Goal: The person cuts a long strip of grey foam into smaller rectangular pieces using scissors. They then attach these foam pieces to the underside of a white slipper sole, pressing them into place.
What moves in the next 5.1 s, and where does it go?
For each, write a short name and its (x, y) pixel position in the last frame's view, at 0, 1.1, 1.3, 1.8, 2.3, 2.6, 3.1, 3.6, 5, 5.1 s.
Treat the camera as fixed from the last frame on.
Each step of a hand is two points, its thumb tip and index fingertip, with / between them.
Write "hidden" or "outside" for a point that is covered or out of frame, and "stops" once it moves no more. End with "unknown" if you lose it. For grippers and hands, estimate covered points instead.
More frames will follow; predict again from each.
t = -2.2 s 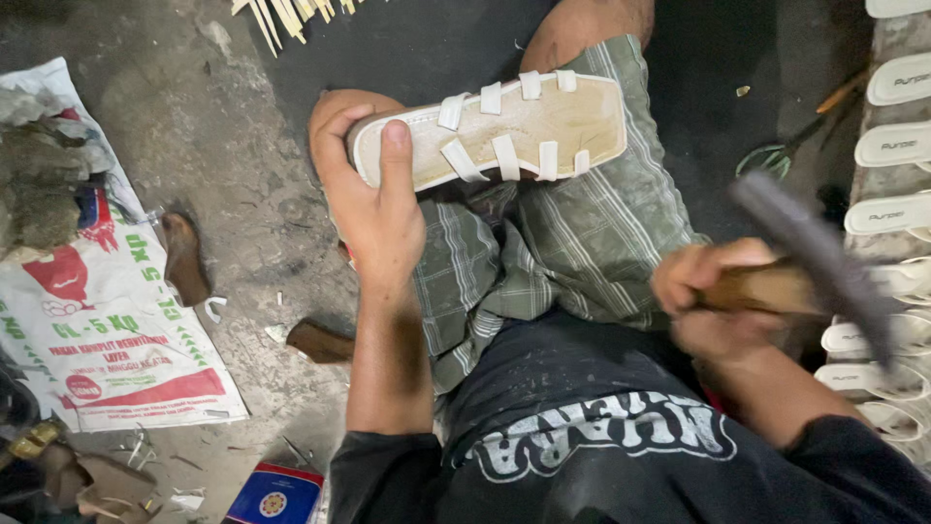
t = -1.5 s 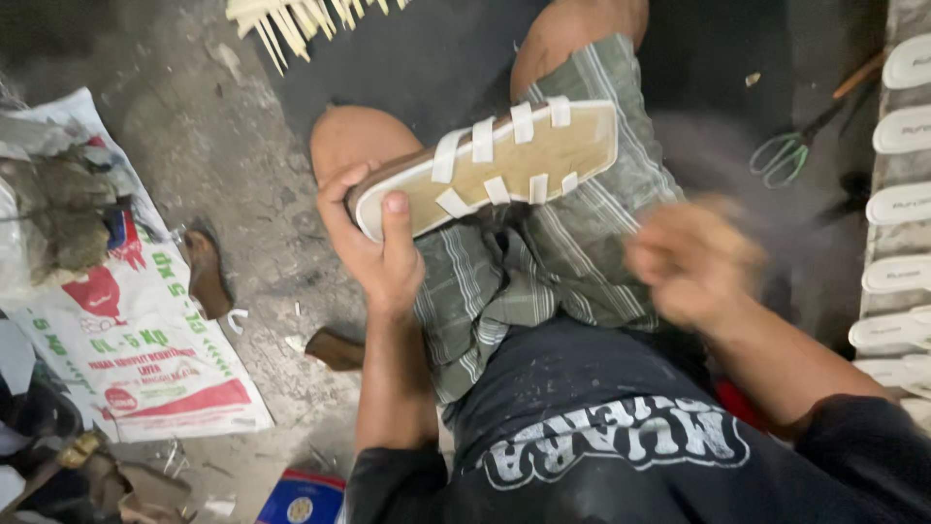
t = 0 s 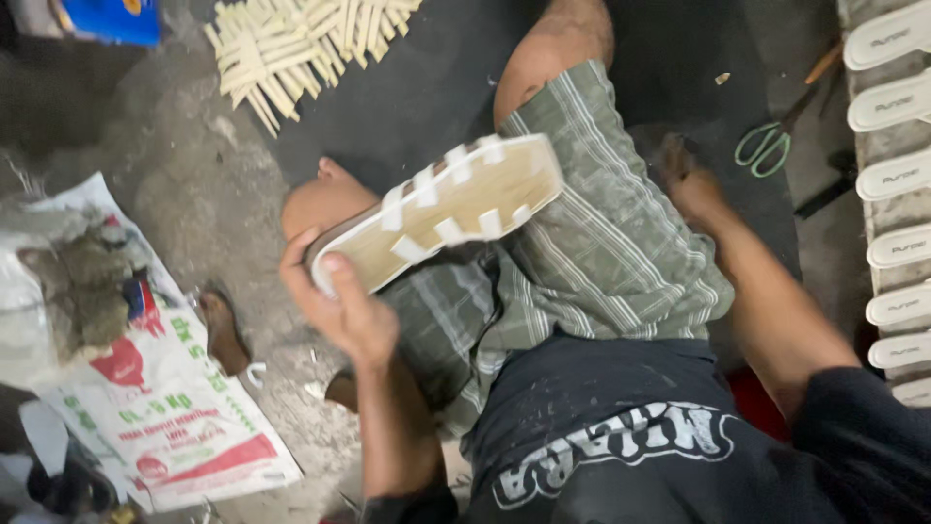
white strapped sandal on a shoe last: (439, 213) (441, 173) stops
green-handled scissors: (774, 137) (774, 137) (774, 137) (774, 137) (774, 137) (774, 137) (774, 137) (774, 137) (621, 196) (606, 190)
long grey foam sheet: hidden hidden hidden hidden hidden outside outside outside (470, 18) (472, 31)
left hand: (333, 252)/(311, 230) outside outside outside outside outside outside outside (530, 91)/(506, 49) (528, 111)/(505, 66)
right hand: (664, 153)/(674, 163) outside outside outside outside outside outside (729, 110)/(731, 122) (649, 269)/(609, 239) (606, 258)/(575, 230)

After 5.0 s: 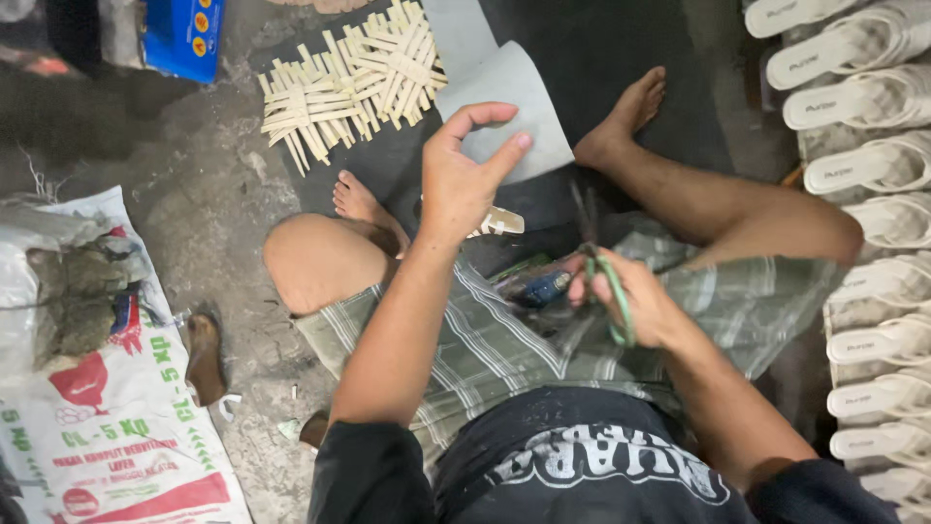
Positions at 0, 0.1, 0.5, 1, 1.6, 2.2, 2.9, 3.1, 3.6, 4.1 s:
green-handled scissors: (596, 262) (575, 255) (567, 246) (573, 234) (582, 225) (578, 226) (587, 222) (579, 227) stops
long grey foam sheet: (495, 87) (494, 96) (501, 119) (517, 119) (538, 126) (532, 133) (540, 145) (535, 143) (545, 148) (542, 162)
left hand: (529, 139)/(516, 111) (526, 154)/(513, 123) (536, 174)/(523, 141) (552, 191)/(530, 139) (559, 201)/(551, 175) (559, 200)/(551, 162) (565, 217)/(559, 175) (553, 196)/(548, 172) (552, 211)/(547, 173) (550, 185)/(541, 145)
right hand: (605, 284)/(579, 269) (573, 273)/(553, 258) (557, 257)/(547, 248) (562, 244)/(550, 254) (572, 228)/(561, 258) (569, 228)/(562, 256) (581, 224)/(565, 248) (574, 231)/(563, 262) (575, 226)/(563, 259) (574, 226)/(558, 253)

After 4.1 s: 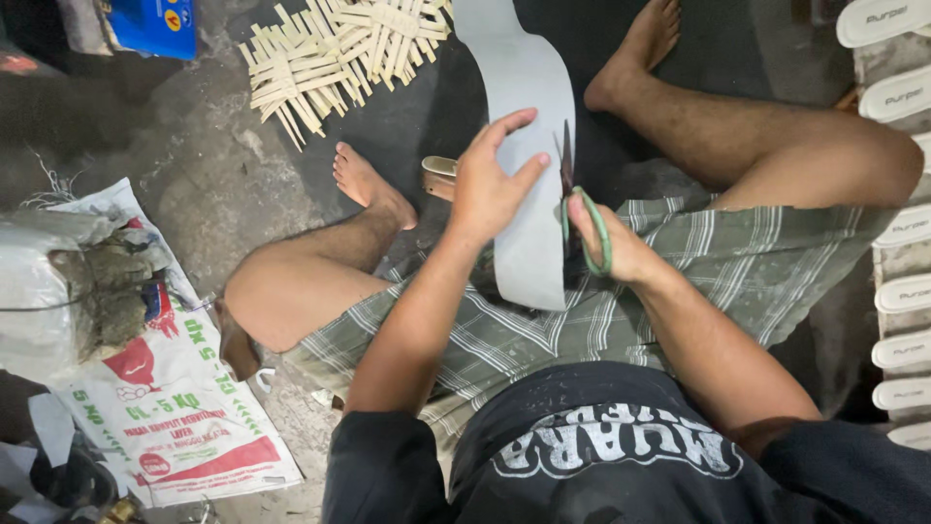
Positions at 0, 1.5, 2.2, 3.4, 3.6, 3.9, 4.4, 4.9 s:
long grey foam sheet: (529, 131) (534, 149) (537, 162) (537, 155) (537, 153) (531, 148) (523, 104) (512, 100)
left hand: (541, 157)/(526, 112) (551, 166)/(538, 125) (557, 173)/(538, 127) (541, 175)/(529, 125) (546, 184)/(535, 132) (545, 190)/(533, 134) (540, 188)/(526, 143) (520, 160)/(495, 98)
right hand: (573, 196)/(559, 226) (571, 197)/(569, 231) (578, 199)/(572, 231) (571, 206)/(567, 230) (572, 202)/(570, 232) (568, 209)/(571, 235) (562, 220)/(565, 244) (570, 233)/(575, 212)

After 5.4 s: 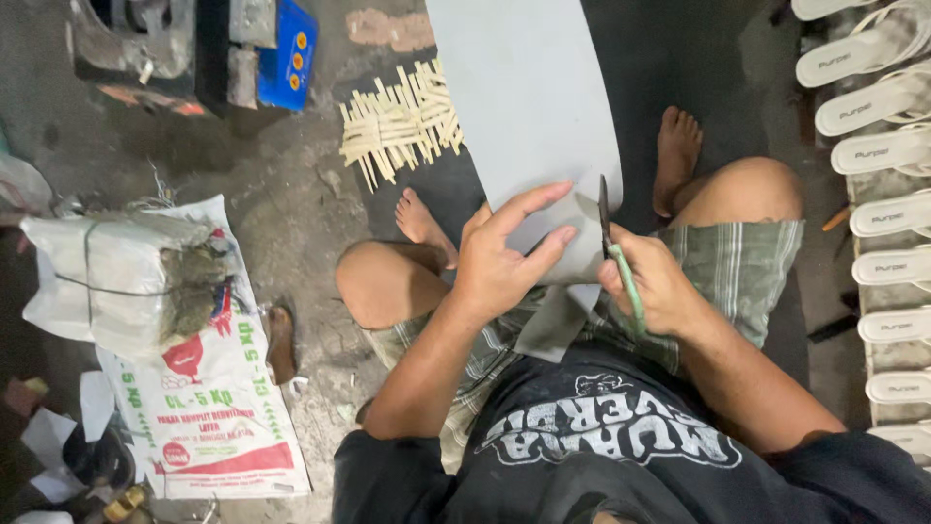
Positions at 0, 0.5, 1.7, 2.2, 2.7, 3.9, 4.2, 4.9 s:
green-handled scissors: (612, 250) (599, 263) (611, 262) (616, 258) (621, 243) (612, 270) (607, 267) (605, 259)
long grey foam sheet: (531, 138) (525, 165) (539, 154) (539, 147) (547, 144) (497, 144) (520, 157) (535, 186)
left hand: (565, 233)/(558, 186) (551, 260)/(544, 212) (556, 227)/(551, 179) (571, 255)/(563, 210) (570, 269)/(567, 223) (524, 216)/(519, 179) (545, 242)/(542, 205) (558, 242)/(557, 212)
right hand: (597, 267)/(592, 255) (584, 279)/(598, 292) (593, 273)/(601, 278) (601, 272)/(601, 278) (604, 260)/(612, 277) (606, 296)/(591, 283) (595, 290)/(599, 280) (594, 274)/(602, 282)

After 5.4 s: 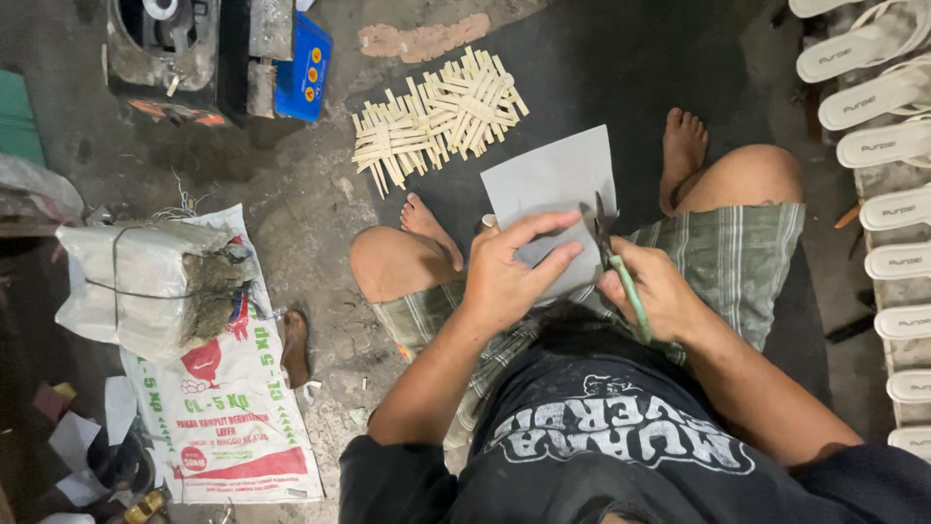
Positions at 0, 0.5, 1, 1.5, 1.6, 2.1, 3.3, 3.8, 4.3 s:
green-handled scissors: (612, 262) (618, 246) (642, 230) (724, 69) (684, 97) (693, 157) (605, 267) (602, 271) (606, 265)
long grey foam sheet: (550, 201) (564, 219) (579, 222) (540, 151) (493, 154) (611, 198) (552, 171) (543, 168) (551, 187)
thin grey foam strip: hidden hidden (654, 176) (642, 103) (608, 111) (561, 60) stops
left hand: (574, 246)/(571, 214) (587, 275)/(589, 243) (591, 288)/(587, 266) (545, 247)/(547, 230) (520, 222)/(513, 201) (605, 281)/(608, 256) (572, 226)/(550, 171) (560, 214)/(544, 172) (570, 223)/(558, 183)
right hand: (599, 278)/(600, 270) (610, 267)/(618, 282) (627, 256)/(627, 259) (689, 65)/(682, 78) (663, 98)/(658, 106) (630, 193)/(639, 185) (597, 282)/(584, 288) (595, 288)/(579, 292) (598, 283)/(587, 295)

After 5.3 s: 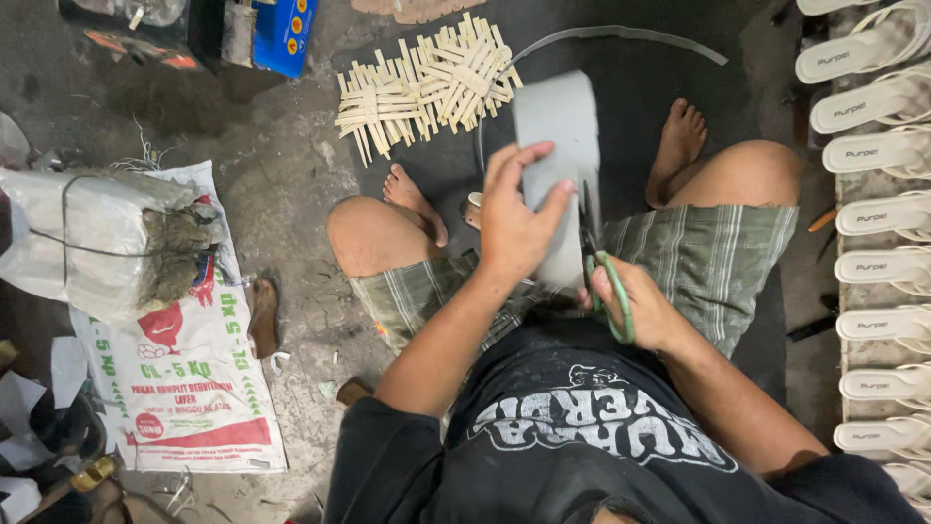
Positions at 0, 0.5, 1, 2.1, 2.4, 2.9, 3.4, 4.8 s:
green-handled scissors: (598, 259) (607, 245) (593, 267) (599, 254) (606, 241) (594, 256) (602, 235) (599, 232)
long grey foam sheet: (559, 160) (577, 176) (558, 174) (563, 170) (575, 197) (552, 176) (564, 201) (561, 212)
left hand: (562, 185)/(541, 146) (596, 232)/(574, 193) (560, 187)/(539, 138) (569, 183)/(553, 137) (590, 221)/(574, 174) (556, 174)/(542, 132) (580, 220)/(560, 179) (571, 199)/(559, 147)
right hand: (592, 269)/(583, 293) (601, 260)/(597, 276) (595, 279)/(573, 286) (600, 263)/(588, 281) (601, 254)/(592, 269) (597, 266)/(577, 284) (595, 251)/(589, 271) (597, 245)/(584, 265)

